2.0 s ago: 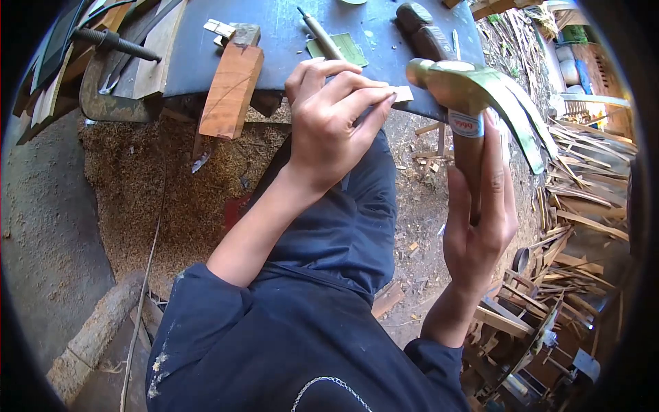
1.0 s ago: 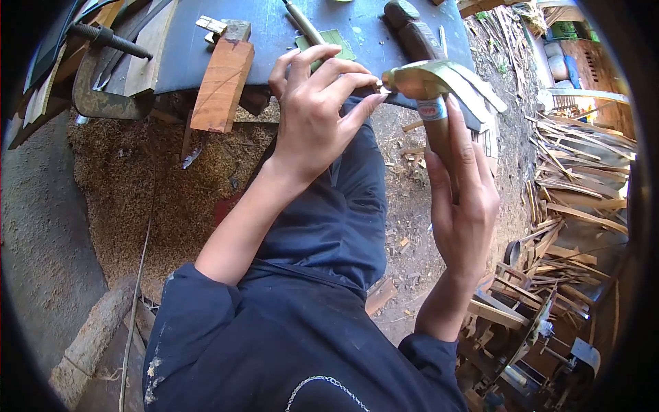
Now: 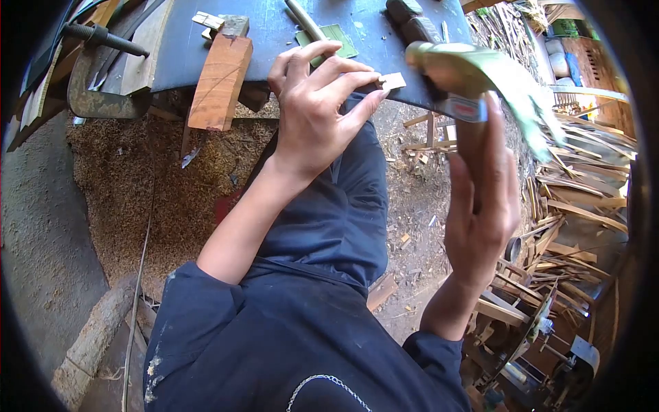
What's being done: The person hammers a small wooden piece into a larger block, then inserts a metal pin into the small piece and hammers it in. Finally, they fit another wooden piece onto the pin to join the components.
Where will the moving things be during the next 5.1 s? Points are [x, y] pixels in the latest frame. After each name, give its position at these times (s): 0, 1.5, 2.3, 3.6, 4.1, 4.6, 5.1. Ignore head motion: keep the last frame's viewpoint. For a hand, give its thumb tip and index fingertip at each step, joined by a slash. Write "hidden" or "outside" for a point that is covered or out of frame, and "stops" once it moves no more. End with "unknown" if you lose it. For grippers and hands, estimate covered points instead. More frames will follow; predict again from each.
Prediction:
claw hammer with wooden handle: [470, 117] [428, 115] [501, 152] [485, 110] stops
small pale wooden piece with metal pin: [391, 81] [382, 83] [404, 81] [409, 121] [431, 143] [428, 157] [427, 162]
left hand: [380, 95]/[373, 79] [381, 95]/[373, 77] [392, 98]/[387, 79] [399, 139]/[409, 104] [399, 155]/[426, 132] [402, 164]/[424, 144] [401, 168]/[426, 149]
right hand: [458, 156]/[489, 105] [427, 153]/[442, 103] [489, 158]/[517, 136] [408, 148]/[441, 112] [424, 161]/[445, 137] [419, 173]/[438, 150] [416, 178]/[436, 157]

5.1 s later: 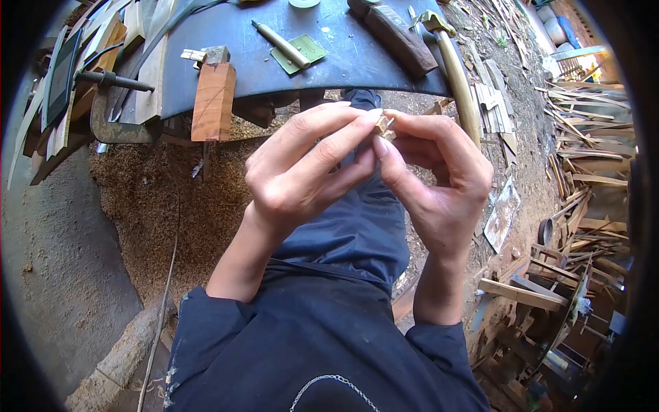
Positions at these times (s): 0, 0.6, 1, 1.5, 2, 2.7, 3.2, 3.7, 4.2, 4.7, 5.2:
small pale wooden piece with metal pin: [383, 128] [374, 131] [371, 130] [379, 145] [384, 159] [383, 155] [376, 150] [304, 107] [249, 110] [281, 62] [350, 78]
reddish wooden block with attached small pieces: [214, 97] [214, 97] [214, 97] [214, 97] [214, 97] [214, 97] [214, 97] [214, 97] [214, 97] [214, 97] [232, 100]
left hand: [365, 140]/[371, 114] [363, 147]/[365, 112] [361, 147]/[361, 111] [363, 165]/[365, 126] [363, 170]/[378, 140] [371, 169]/[380, 135] [367, 174]/[369, 132] [284, 112]/[307, 91] [240, 132]/[245, 90] [212, 127]/[174, 97] [218, 141]/[198, 102]
right hand: [376, 145]/[392, 122] [368, 156]/[383, 122] [372, 155]/[381, 121] [395, 145]/[386, 133] [397, 157]/[392, 152] [398, 159]/[396, 141] [393, 159]/[401, 137] [313, 137]/[327, 93] [257, 142]/[264, 90] [283, 86]/[295, 47] [349, 105]/[364, 69]

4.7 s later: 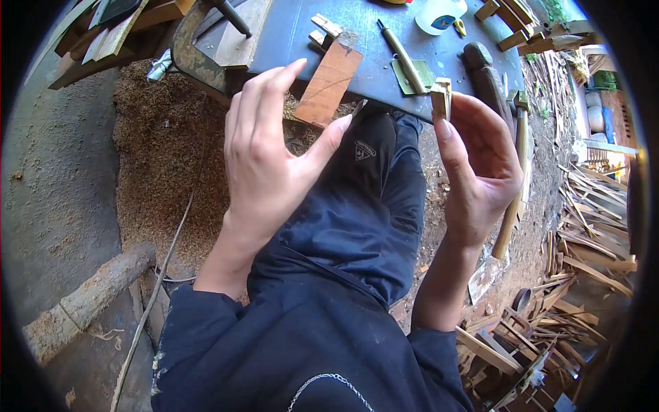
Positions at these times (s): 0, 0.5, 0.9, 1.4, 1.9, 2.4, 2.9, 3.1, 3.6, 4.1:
small pale wooden piece with metal pin: [442, 99] [478, 142] [534, 197] [532, 200] [525, 196] [523, 200] [519, 189] [522, 170] [497, 116] [491, 114]
reddish wooden block with attached small pieces: [331, 79] [354, 97] [448, 190] [446, 163] [450, 116] [458, 121] [457, 117] [458, 118] [453, 118] [453, 118]
left hand: [327, 116]/[304, 63] [333, 135]/[336, 84] [404, 199]/[465, 179] [432, 218]/[457, 146] [427, 136]/[474, 108] [442, 134]/[491, 107] [440, 134]/[483, 105] [439, 136]/[486, 105] [466, 112]/[484, 89] [471, 127]/[478, 97]
right hand: [435, 124]/[458, 94] [470, 164]/[491, 139] [524, 213]/[539, 194] [522, 217]/[535, 198] [517, 214]/[529, 194] [515, 216]/[526, 198] [511, 205]/[523, 188] [517, 186]/[528, 168] [507, 132]/[506, 110] [504, 129]/[491, 105]

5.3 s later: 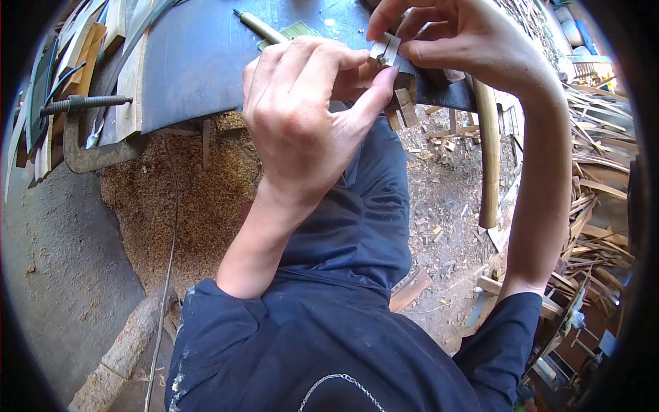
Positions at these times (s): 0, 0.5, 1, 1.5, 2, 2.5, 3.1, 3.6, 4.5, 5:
claw hammer with wooden handle: [486, 111] [486, 111] [486, 111] [486, 111] [486, 111] [486, 111] [508, 99] [500, 101] [479, 75] [496, 70]
small pale wooden piece with metal pin: [385, 50] [381, 49] [391, 28] [414, 31] [413, 46] [382, 31] [387, 44] [392, 50] [380, 53] [380, 48]
left hand: [377, 75]/[360, 59] [379, 71]/[357, 59] [379, 56]/[360, 45] [399, 66]/[375, 44] [395, 81]/[379, 53] [377, 62]/[352, 46] [382, 64]/[361, 54] [389, 71]/[368, 60] [388, 65]/[365, 57] [381, 65]/[362, 58]
right hand: [411, 59]/[378, 38] [443, 46]/[415, 14] [421, 78]/[430, 47] [423, 74]/[437, 46] [412, 87]/[426, 65] [465, 75]/[468, 45] [498, 102]/[506, 69] [493, 100]/[505, 73] [485, 119]/[496, 68] [498, 116]/[511, 63]

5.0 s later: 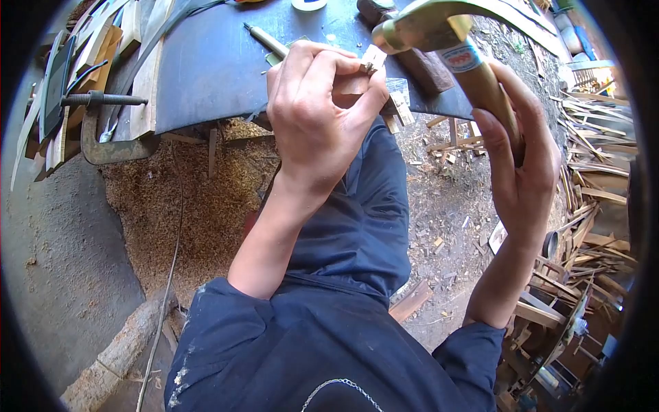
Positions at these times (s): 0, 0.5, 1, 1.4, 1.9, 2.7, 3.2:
claw hammer with wooden handle: [472, 72] [444, 81] [452, 86] [453, 88] [457, 93] [480, 113] [498, 143]
left hand: [374, 75]/[357, 69] [375, 78]/[357, 70] [377, 80]/[355, 72] [376, 79]/[355, 72] [376, 81]/[354, 71] [377, 84]/[351, 74] [349, 109]/[358, 69]
right hand: [478, 115]/[487, 65] [462, 117]/[465, 70] [462, 121]/[473, 78] [463, 121]/[473, 79] [461, 122]/[469, 82] [477, 143]/[496, 106] [485, 171]/[502, 134]

